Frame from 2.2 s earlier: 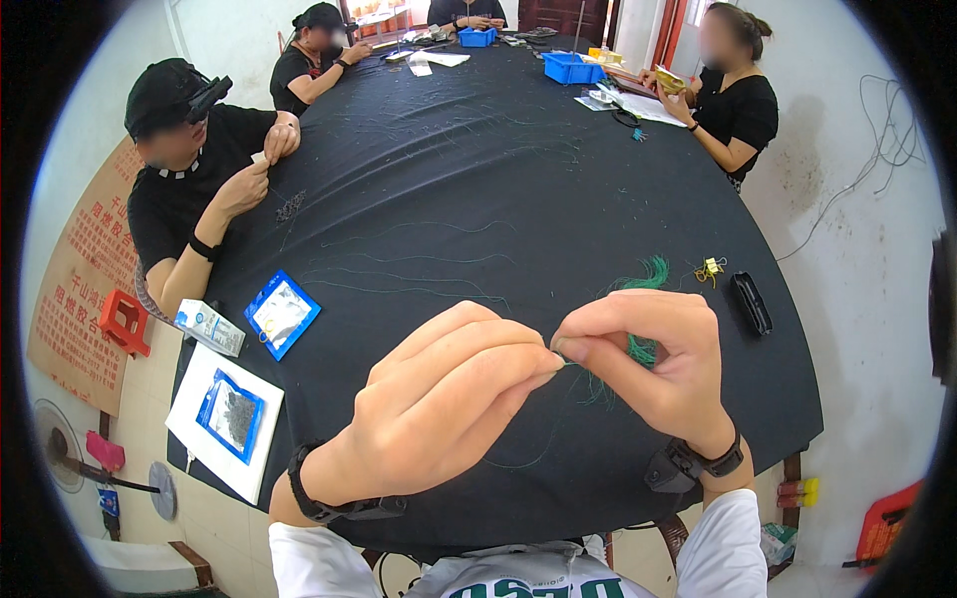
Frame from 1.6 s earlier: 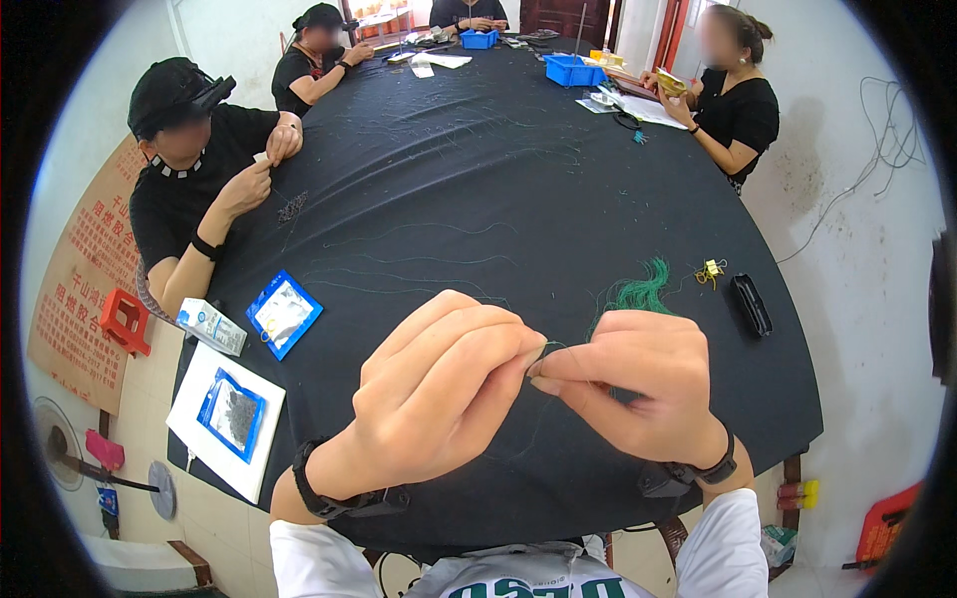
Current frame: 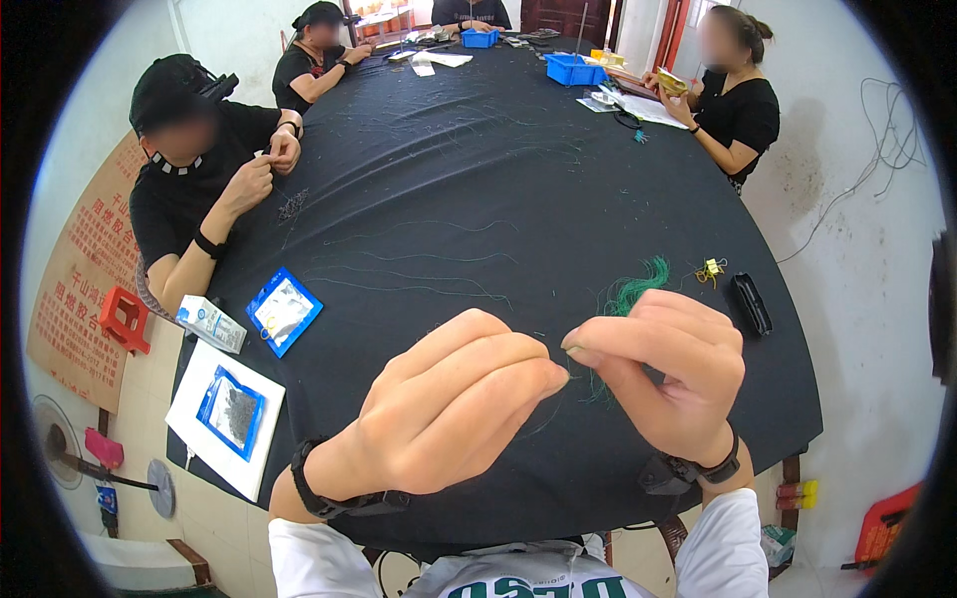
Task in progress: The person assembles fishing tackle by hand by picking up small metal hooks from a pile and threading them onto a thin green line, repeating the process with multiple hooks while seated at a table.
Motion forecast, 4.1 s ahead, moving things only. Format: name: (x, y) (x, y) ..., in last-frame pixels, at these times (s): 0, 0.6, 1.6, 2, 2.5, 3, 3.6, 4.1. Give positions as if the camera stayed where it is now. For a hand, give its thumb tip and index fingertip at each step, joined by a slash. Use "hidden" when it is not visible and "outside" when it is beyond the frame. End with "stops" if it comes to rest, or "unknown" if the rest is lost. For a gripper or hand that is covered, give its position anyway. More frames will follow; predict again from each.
thin green line strand: (567, 369) (565, 417) (561, 371) (567, 330) (544, 308) (545, 333) (568, 302) (629, 247)
small metal hook: (571, 377) (565, 378) (566, 356) (578, 324) (560, 328) (544, 332) (541, 322) (525, 299)
left hand: (539, 374)/(551, 367) (536, 370)/(546, 368) (537, 352)/(545, 347) (539, 349)/(540, 331) (534, 345)/(551, 319) (523, 337)/(526, 328) (526, 331)/(527, 322) (509, 308)/(510, 305)
right hand: (584, 354)/(581, 329) (564, 369)/(544, 374) (575, 351)/(559, 349) (603, 320)/(576, 326) (570, 344)/(553, 341) (558, 344)/(555, 341) (640, 244)/(619, 275) (814, 185)/(794, 161)

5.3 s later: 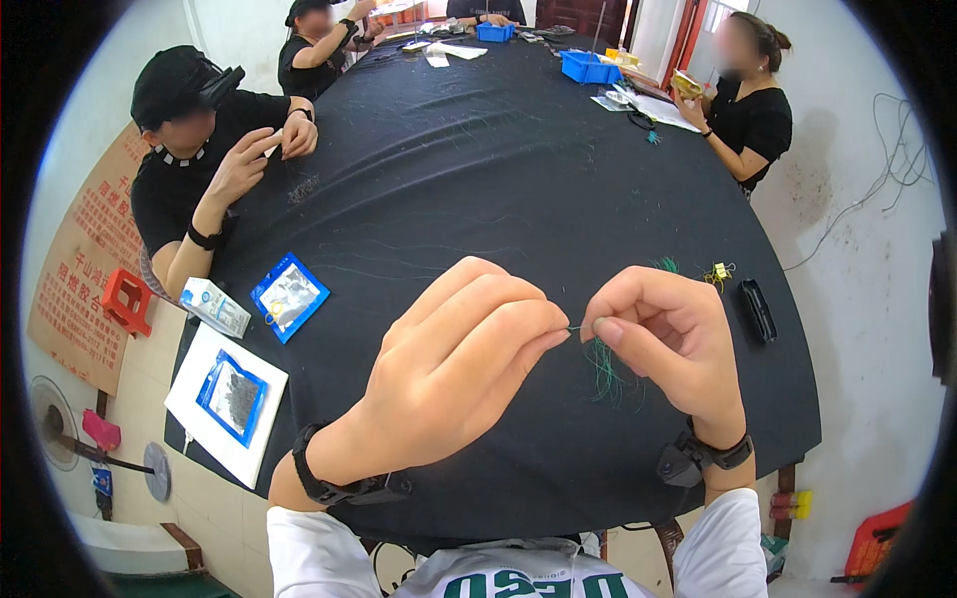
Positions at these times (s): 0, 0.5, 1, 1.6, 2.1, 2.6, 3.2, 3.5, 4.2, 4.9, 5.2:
thin green line strand: (576, 327) (582, 333) (575, 332) (572, 328) (571, 342) (582, 342) (585, 354) (587, 355) (585, 359) (593, 355) (589, 350)
small metal hook: (570, 329) (571, 334) (572, 330) (564, 326) (568, 341) (572, 341) (577, 356) (577, 355) (572, 357) (576, 353) (571, 347)
left hand: (548, 331)/(555, 320) (544, 333)/(555, 323) (544, 331)/(554, 321) (533, 324)/(545, 318) (541, 343)/(546, 331) (537, 339)/(545, 331) (543, 356)/(554, 346) (541, 351)/(552, 344) (531, 350)/(545, 344) (538, 344)/(549, 341) (531, 348)/(543, 332)
right hand: (598, 323)/(588, 325) (614, 331)/(604, 333) (590, 334)/(580, 341) (607, 326)/(590, 342) (583, 340)/(574, 341) (671, 264)/(656, 320) (683, 288)/(664, 329) (675, 341)/(657, 371) (660, 349)/(645, 376) (662, 337)/(644, 370) (655, 331)/(639, 360)

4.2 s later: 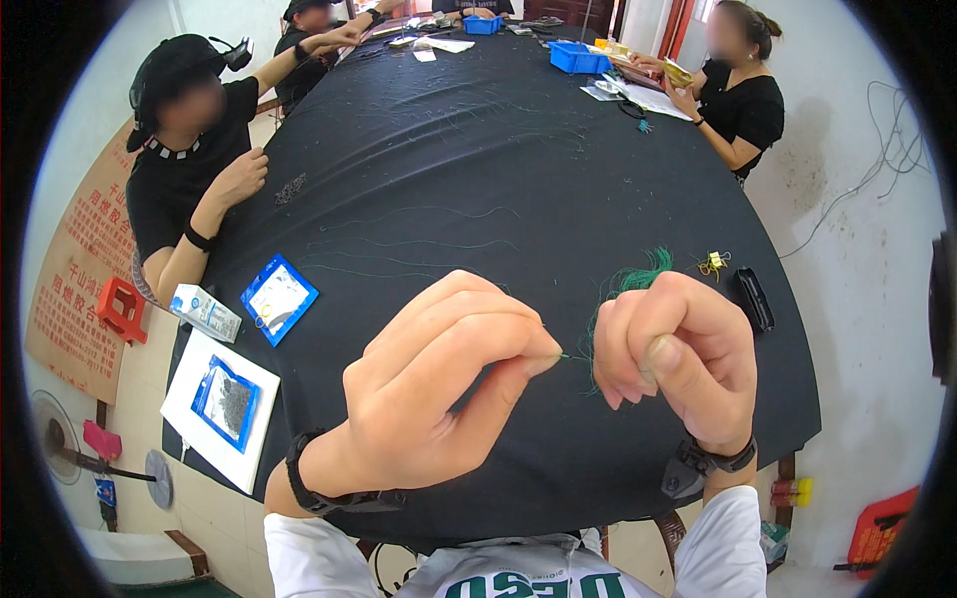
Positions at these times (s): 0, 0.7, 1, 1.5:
thin green line strand: (579, 359) (587, 354) (582, 349) (574, 296)
small metal hook: (565, 356) (569, 352) (563, 346) (538, 307)
left hand: (522, 349)/(536, 343) (529, 343)/(540, 340) (522, 346)/(534, 331) (507, 304)/(514, 294)
right hand: (657, 347)/(642, 375) (659, 334)/(641, 368) (652, 328)/(636, 358) (690, 233)/(662, 269)

